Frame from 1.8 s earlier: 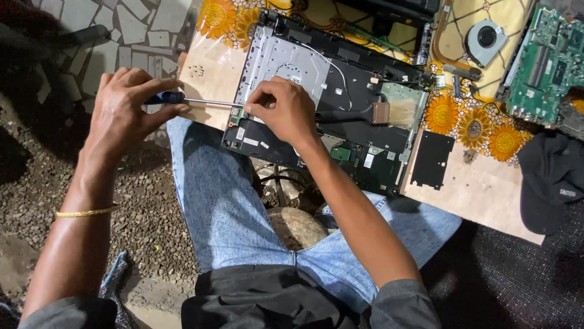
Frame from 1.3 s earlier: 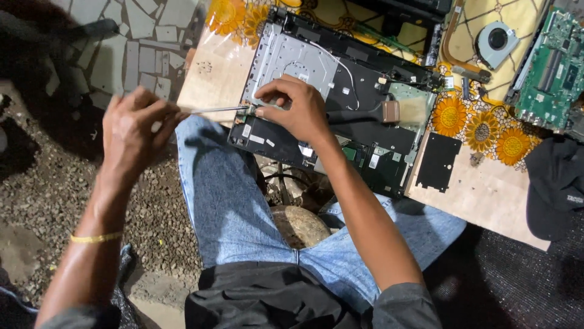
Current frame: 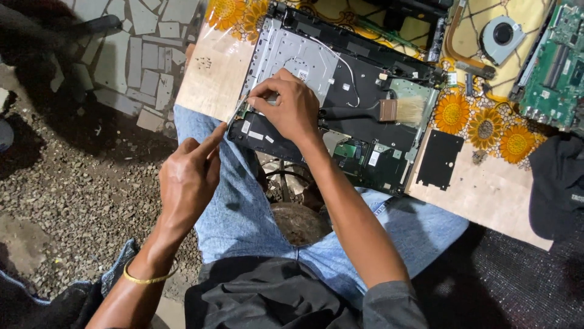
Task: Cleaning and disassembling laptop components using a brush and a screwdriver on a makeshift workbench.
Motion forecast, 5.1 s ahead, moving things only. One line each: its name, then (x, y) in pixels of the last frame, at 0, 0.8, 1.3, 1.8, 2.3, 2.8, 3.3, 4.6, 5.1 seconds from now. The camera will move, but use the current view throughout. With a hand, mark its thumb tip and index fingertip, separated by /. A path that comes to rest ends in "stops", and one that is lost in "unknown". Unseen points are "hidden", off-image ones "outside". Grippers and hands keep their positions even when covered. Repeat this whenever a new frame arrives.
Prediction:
blue-handled screwdriver: (225, 128) (225, 130) (220, 115) (224, 88) (214, 125) (225, 132) (224, 132) (212, 145) (211, 145)
left hand: (210, 149)/(224, 124) (207, 156)/(221, 130) (196, 117)/(210, 108) (200, 87)/(194, 83) (199, 137)/(210, 123) (212, 152)/(225, 131) (211, 151)/(223, 131) (210, 147)/(221, 135) (210, 145)/(221, 131)

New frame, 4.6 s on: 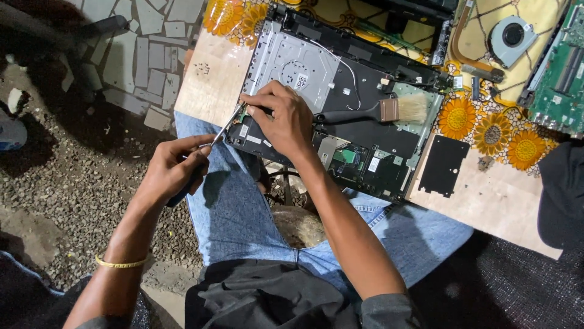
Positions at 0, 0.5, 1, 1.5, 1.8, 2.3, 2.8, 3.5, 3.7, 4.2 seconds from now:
blue-handled screwdriver: (206, 150) (205, 150) (196, 140) (151, 127) (197, 108) (211, 85) hidden hidden hidden hidden
left hand: (204, 153)/(215, 140) (204, 150)/(215, 136) (186, 151)/(198, 137) (133, 157)/(141, 120) (167, 98)/(170, 97) (186, 67)/(188, 78) (220, 46)/(203, 61) (245, 89)/(225, 82) (248, 96)/(255, 68) (243, 100)/(246, 89)
right hand: (254, 107)/(244, 97) (254, 107)/(244, 97) (254, 105)/(246, 93) (263, 98)/(255, 81) (264, 96)/(258, 82) (262, 95)/(257, 82) (254, 93)/(255, 82) (239, 151)/(268, 71) (284, 169)/(286, 105) (281, 165)/(292, 102)

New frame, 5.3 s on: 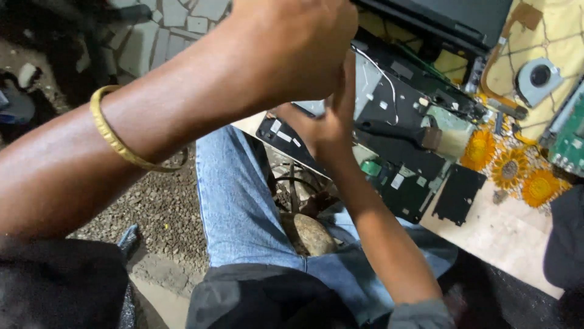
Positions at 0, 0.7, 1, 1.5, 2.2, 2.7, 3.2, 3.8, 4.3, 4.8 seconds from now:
blue-handled screwdriver: hidden (303, 53) (310, 53) (312, 44) (302, 69) (308, 40) (301, 39) (300, 53) (324, 57) (333, 70)
left hand: (325, 53)/(308, 53) (294, 61)/(303, 15) (300, 50)/(313, 31) (328, 53)/(299, 23) (301, 67)/(319, 20) (317, 56)/outside (313, 67)/(297, 19) (305, 71)/(305, 27) (319, 58)/(312, 38) (315, 39)/(271, 28)
right hand: (273, 109)/(329, 41) (289, 83)/(296, 42) (286, 84)/(294, 39) (283, 89)/(308, 48) (279, 87)/(289, 51) (273, 83)/(286, 61) (282, 83)/(299, 54) (280, 82)/(294, 57) (285, 90)/(297, 57) (305, 71)/(313, 48)

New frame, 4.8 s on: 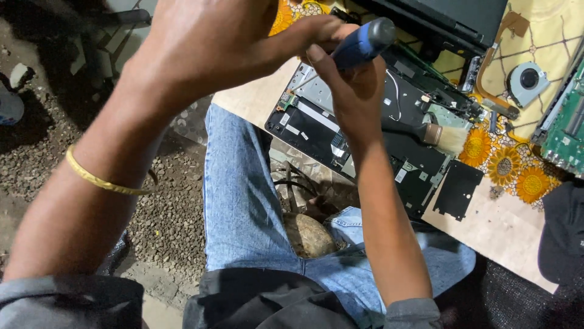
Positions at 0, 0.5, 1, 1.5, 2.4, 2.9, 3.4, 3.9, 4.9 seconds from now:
blue-handled screwdriver: (341, 58) (349, 35) (333, 28) (310, 45) (327, 37) (329, 41) (350, 42) (386, 90) (336, 114)
left hand: (328, 26)/(286, 15) (339, 46)/(360, 11) (339, 38)/(337, 6) (324, 44)/(311, 15) (346, 42)/(326, 23) (350, 59)/(317, 27) (355, 44)/(344, 8) (294, 107)/(274, 92) (292, 108)/(276, 97)
right hand: (316, 58)/(322, 38) (321, 53)/(314, 49) (294, 65)/(312, 24) (293, 72)/(318, 30) (305, 69)/(343, 26) (293, 90)/(331, 18) (311, 65)/(342, 0) (379, 75)/(397, 59) (324, 100)/(335, 96)

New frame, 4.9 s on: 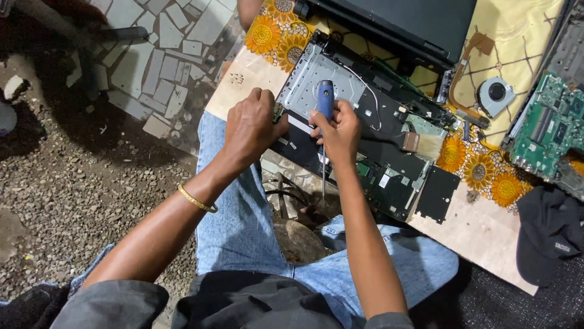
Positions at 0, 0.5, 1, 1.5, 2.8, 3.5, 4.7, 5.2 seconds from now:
blue-handled screwdriver: (325, 123) (326, 123) (339, 72) (301, 57) (297, 78) (305, 68) (336, 82) (392, 90)
left hand: (284, 118)/(268, 108) (280, 121)/(270, 107) (260, 100)/(260, 98) (290, 101)/(291, 90) (280, 87)/(321, 39) (332, 90)/(299, 31) (312, 65)/(286, 66) (302, 123)/(298, 124)
right hand: (313, 110)/(323, 107) (314, 111)/(323, 108) (330, 66)/(341, 41) (289, 65)/(299, 33) (284, 101)/(288, 76) (281, 105)/(293, 72) (321, 92)/(330, 69) (397, 88)/(410, 63)

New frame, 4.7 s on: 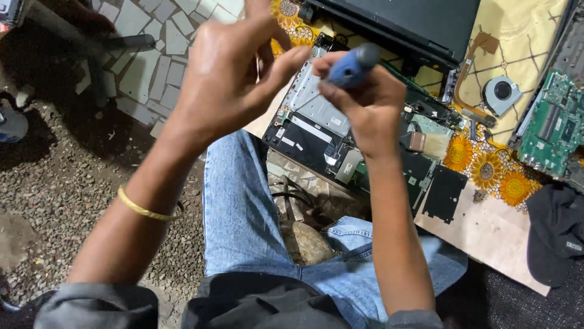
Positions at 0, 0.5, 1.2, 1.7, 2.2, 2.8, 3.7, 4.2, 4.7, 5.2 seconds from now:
blue-handled screwdriver: (336, 77) (391, 84) (366, 102) (336, 121) (334, 120) (384, 159) (378, 166) (373, 166) (403, 200) (405, 278)
small green USB port board: (283, 115) hidden hidden (279, 114) (254, 99) (325, 145) (335, 178) (336, 180) (267, 111) (242, 93)
left hand: (312, 60)/(286, 62) (302, 120)/(299, 121) (301, 75)/(303, 101) (285, 122)/(272, 109) (262, 102)/(248, 93) (328, 158)/(329, 133) (342, 187)/(342, 168) (340, 189)/(339, 172) (270, 116)/(261, 101) (243, 105)/(226, 88)
right hand: (321, 87)/(330, 64) (397, 82)/(409, 57) (329, 90)/(333, 85) (326, 133)/(326, 128) (324, 133)/(324, 128) (355, 144)/(358, 138) (345, 176)/(352, 168) (341, 176)/(347, 164) (380, 195)/(381, 182) (395, 261)/(391, 248)

